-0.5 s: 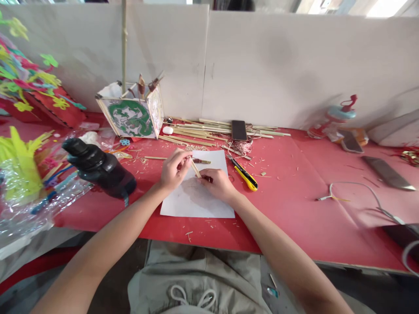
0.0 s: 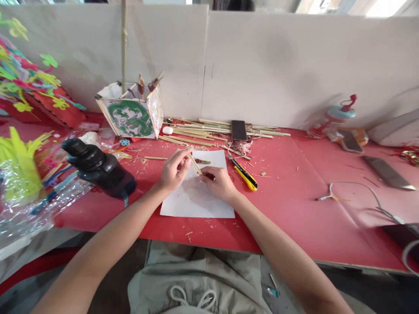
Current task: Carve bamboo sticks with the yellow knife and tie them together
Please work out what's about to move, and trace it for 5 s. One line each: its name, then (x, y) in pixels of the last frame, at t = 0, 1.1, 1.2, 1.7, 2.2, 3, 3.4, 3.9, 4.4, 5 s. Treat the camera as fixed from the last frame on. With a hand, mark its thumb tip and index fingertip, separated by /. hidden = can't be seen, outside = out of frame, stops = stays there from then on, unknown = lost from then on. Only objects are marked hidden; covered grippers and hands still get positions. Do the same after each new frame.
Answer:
short flat bamboo stick: (195, 166) (202, 162) (206, 163) (218, 165) (216, 162) (205, 170) (208, 168) (212, 164) (216, 161) (212, 165)
left hand: (190, 160)/(194, 149) (191, 161)/(190, 164) (196, 165)/(194, 168) (201, 172)/(201, 173) (200, 173)/(200, 174) (199, 178)/(198, 177) stops
right hand: (201, 177)/(200, 179) (212, 161)/(212, 164) (217, 158)/(217, 159) (204, 167)/(205, 171) (205, 165)/(205, 168) (204, 175)/(204, 181) (206, 173)/(208, 180) (211, 169)/(212, 176) stops

